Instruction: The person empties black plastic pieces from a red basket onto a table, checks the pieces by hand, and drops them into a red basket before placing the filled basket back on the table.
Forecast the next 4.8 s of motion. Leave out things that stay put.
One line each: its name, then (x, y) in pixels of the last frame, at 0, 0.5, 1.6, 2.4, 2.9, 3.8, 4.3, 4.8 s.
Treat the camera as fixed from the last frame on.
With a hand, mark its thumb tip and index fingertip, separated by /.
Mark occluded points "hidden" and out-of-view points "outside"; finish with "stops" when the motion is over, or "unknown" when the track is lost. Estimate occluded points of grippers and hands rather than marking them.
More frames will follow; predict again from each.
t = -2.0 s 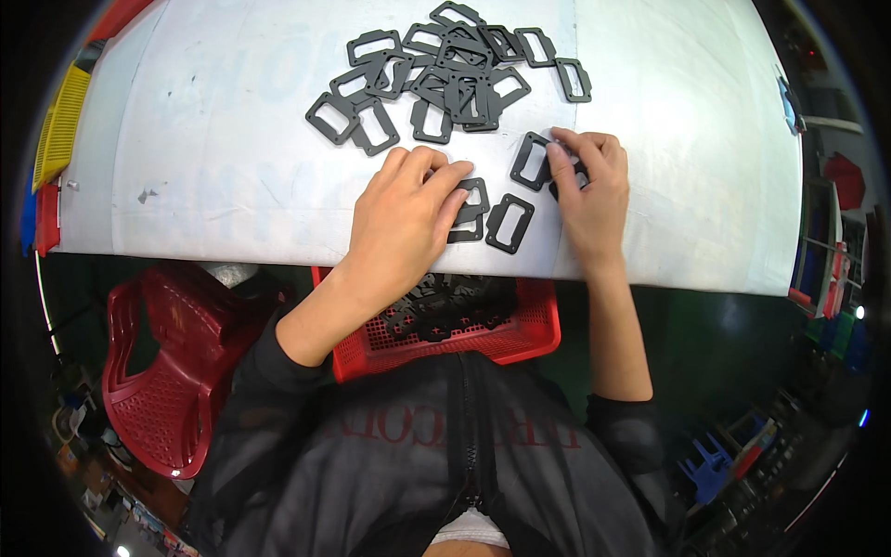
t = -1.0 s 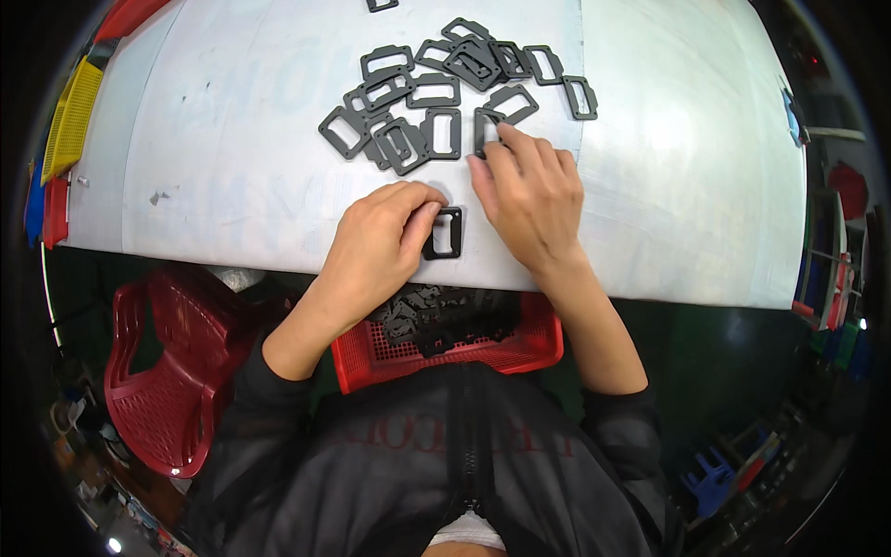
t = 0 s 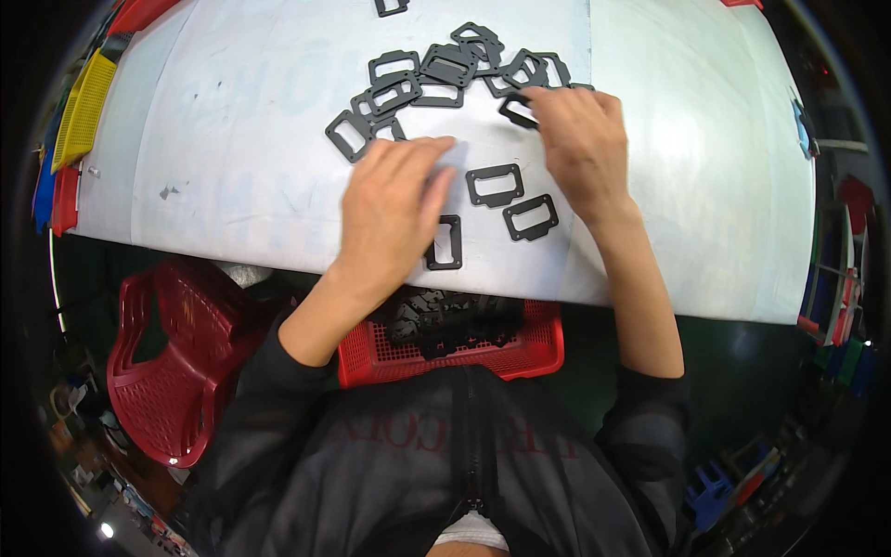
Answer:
black plastic frame: (521, 111) (550, 156) hidden hidden hidden hidden hidden hidden
black plastic frame: hidden hidden hidden hidden hidden (441, 103) (461, 272) (461, 272)
black plastic frame: (394, 67) (394, 67) (394, 67) (394, 67) (394, 67) (394, 67) (394, 65) (386, 94)
left hand: (444, 171)/(449, 144) (385, 206)/(391, 178) (367, 169)/(357, 139) (419, 215)/(436, 172) (392, 143)/(400, 104) (368, 165)/(375, 124) (379, 101)/(384, 73) (384, 89)/(385, 71)
right hand: (541, 118)/(531, 104) (402, 146)/(427, 125) (475, 158)/(494, 142) (463, 230)/(454, 185) (471, 134)/(466, 102) (458, 121)/(459, 114) (470, 92)/(476, 82) (481, 74)/(486, 56)

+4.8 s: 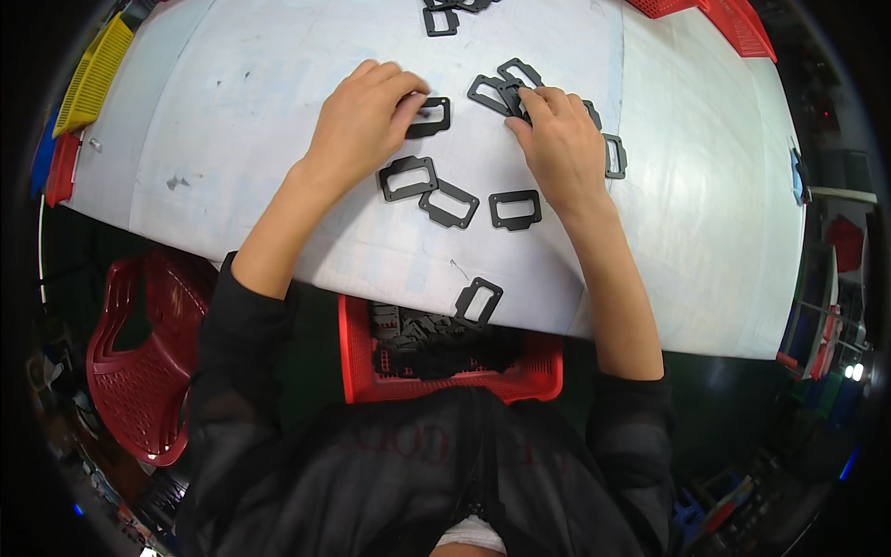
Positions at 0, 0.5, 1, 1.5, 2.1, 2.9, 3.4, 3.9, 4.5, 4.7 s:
black plastic frame: (613, 156) (613, 156) (613, 156) (613, 156) (613, 156) (606, 166) (585, 184) (546, 242) hidden hidden
black plastic frame: (477, 301) (477, 301) (482, 299) (467, 282) (467, 282) (467, 282) (467, 282) (467, 282) hidden hidden
black plastic frame: (515, 209) (515, 209) (515, 209) (515, 209) (515, 209) (515, 209) (515, 209) (507, 247) hidden hidden
black plastic frame: hidden (532, 177) (532, 177) (532, 177) (532, 177) (532, 177) (532, 177) (522, 213) hidden hidden
black plastic frame: (490, 95) (497, 93) (453, 126) (453, 126) (453, 126) (453, 126) (453, 126) hidden hidden hidden
black plastic frame: hidden hidden hidden (562, 95) (559, 68) (559, 68) (559, 68) (511, 128) hidden hidden
left hand: (425, 111)/(427, 93) (481, 98)/(487, 80) (466, 333)/(495, 304) (534, 161)/(541, 132) (535, 158)/(548, 137) (408, 49)/(416, 43) (444, 78)/(450, 60) (480, 194)/(476, 141) (418, 243)/(438, 225) (385, 4)/(395, 1)
right hand: (520, 112)/(527, 94) (534, 93)/(551, 82) (515, 112)/(521, 86) (562, 100)/(571, 81) (562, 138)/(583, 118) (591, 174)/(613, 158) (569, 107)/(586, 79) (496, 168)/(505, 128) (481, 328)/(479, 292) (499, 92)/(500, 68)

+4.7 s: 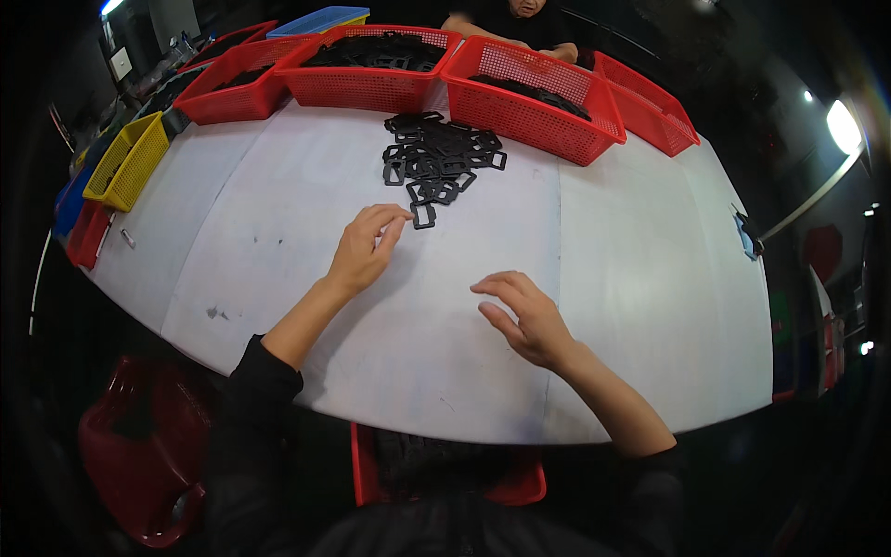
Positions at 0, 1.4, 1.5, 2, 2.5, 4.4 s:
pile of black plastic frames: (437, 157) (462, 212) (454, 214) (451, 216) (465, 255) (444, 259)
left hand: (394, 199)/(400, 195) (421, 188)/(420, 174) (418, 188)/(417, 174) (416, 187)/(414, 170) (382, 296)/(384, 263) (357, 457)/(344, 437)
right hand: (475, 276)/(476, 256) (485, 145)/(490, 139) (481, 155)/(488, 150) (438, 160)/(433, 158) (490, 190)/(485, 179) (519, 272)/(514, 250)

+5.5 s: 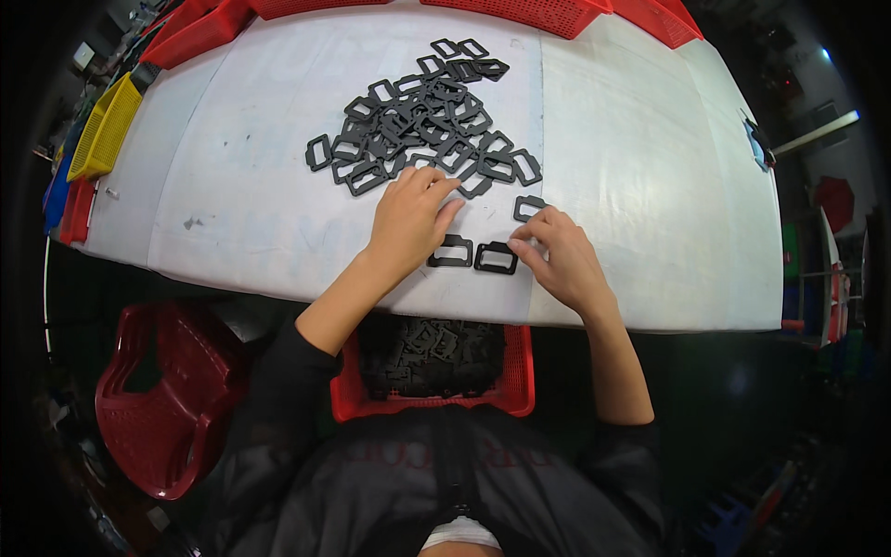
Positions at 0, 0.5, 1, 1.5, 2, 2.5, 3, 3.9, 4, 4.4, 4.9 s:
black plastic frame: (532, 210) (533, 220) (522, 239) (522, 239) (522, 239) (522, 239) hidden hidden hidden hidden hidden
black plastic frame: (525, 167) (525, 167) (529, 172) (534, 194) (536, 194) (536, 194) hidden hidden hidden hidden hidden
black plastic frame: hidden hidden hidden hidden hidden hidden hidden (405, 219) (405, 219) (409, 219) (426, 240)
black plastic frame: hidden hidden hidden hidden hidden hidden hidden (445, 218) (451, 220) (462, 213) (469, 267)
left hand: (456, 204)/(456, 183) (467, 209)/(472, 194) (503, 195)/(512, 160) (498, 186)/(496, 184) (460, 181)/(458, 156) (472, 163)/(475, 154) (464, 290)/(476, 253) (389, 243)/(380, 205) (379, 237)/(369, 212) (412, 244)/(410, 218) (413, 224)/(419, 209)
right hand: (523, 236)/(528, 225) (538, 227)/(542, 209) (521, 195)/(537, 159) (546, 182)/(544, 173) (497, 178)/(509, 149) (560, 176)/(546, 161) (481, 285)/(487, 246) (465, 246)/(455, 208) (463, 243)/(460, 206) (476, 229)/(476, 207) (498, 201)/(497, 185)

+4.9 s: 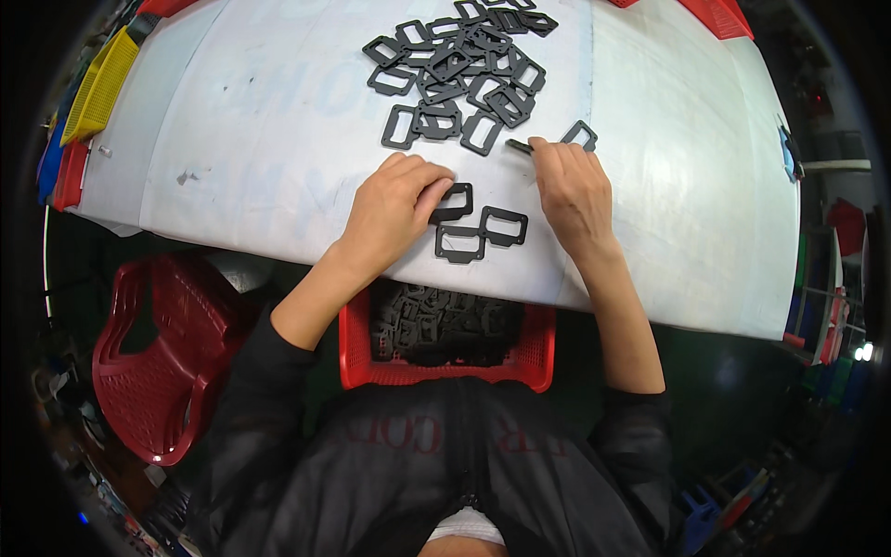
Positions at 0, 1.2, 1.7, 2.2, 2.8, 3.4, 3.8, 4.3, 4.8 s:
black plastic frame: hidden hidden hidden hidden hidden (517, 103) (517, 103) (530, 106) (516, 160)
black plastic frame: hidden hidden hidden hidden hidden hidden (538, 82) (556, 187) (556, 187)
left hand: (437, 183)/(445, 167) (469, 147)/(470, 123) (409, 138)/(408, 100) (383, 139)/(388, 130) (422, 161)/(430, 128) (458, 212)/(469, 193) (472, 103)/(475, 78) (455, 103)/(455, 92) (428, 73)/(421, 66)
right hand: (533, 166)/(533, 148) (496, 129)/(517, 115) (509, 130)/(521, 127) (429, 121)/(465, 105) (531, 156)/(556, 129) (498, 207)/(511, 174) (531, 100)/(544, 78) (536, 125)/(530, 94) (474, 82)/(484, 53)

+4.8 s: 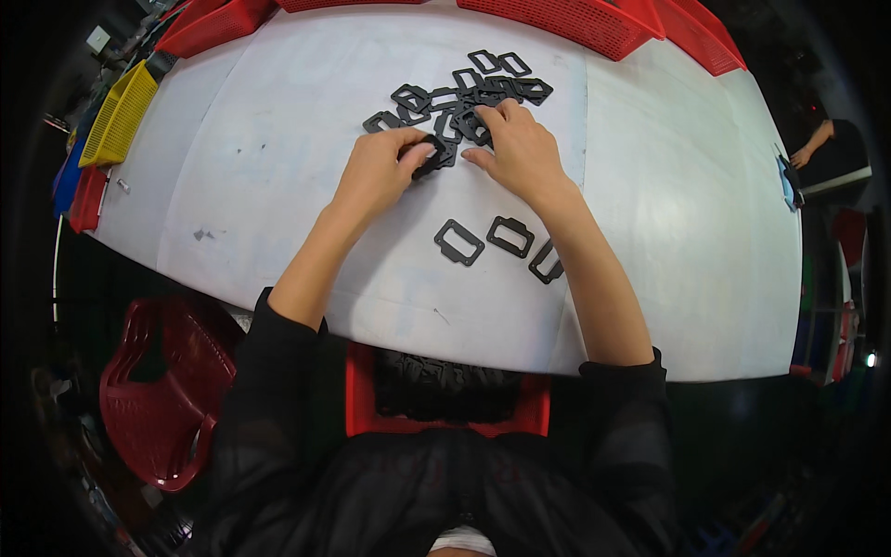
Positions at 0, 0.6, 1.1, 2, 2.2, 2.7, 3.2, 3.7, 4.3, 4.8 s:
pile of black plastic frames: (457, 107) (457, 107) (457, 107) (457, 107) (457, 107) (457, 107) (457, 107) (457, 107) (472, 97) (494, 91)
left hand: (427, 148)/(421, 139) (420, 152)/(419, 137) (414, 208)/(414, 199) (483, 158)/(479, 148) (494, 155)/(487, 146) (466, 162)/(464, 161) (436, 184)/(443, 162) (435, 333)/(451, 298) (421, 211)/(404, 161) (465, 288)/(467, 276)
right hand: (471, 154)/(481, 123) (498, 140)/(526, 128) (500, 131)/(531, 119) (545, 124)/(560, 106) (548, 119)/(563, 101) (527, 140)/(528, 125) (518, 196)/(520, 163) (465, 339)/(466, 306) (411, 152)/(402, 126) (523, 220)/(515, 205)

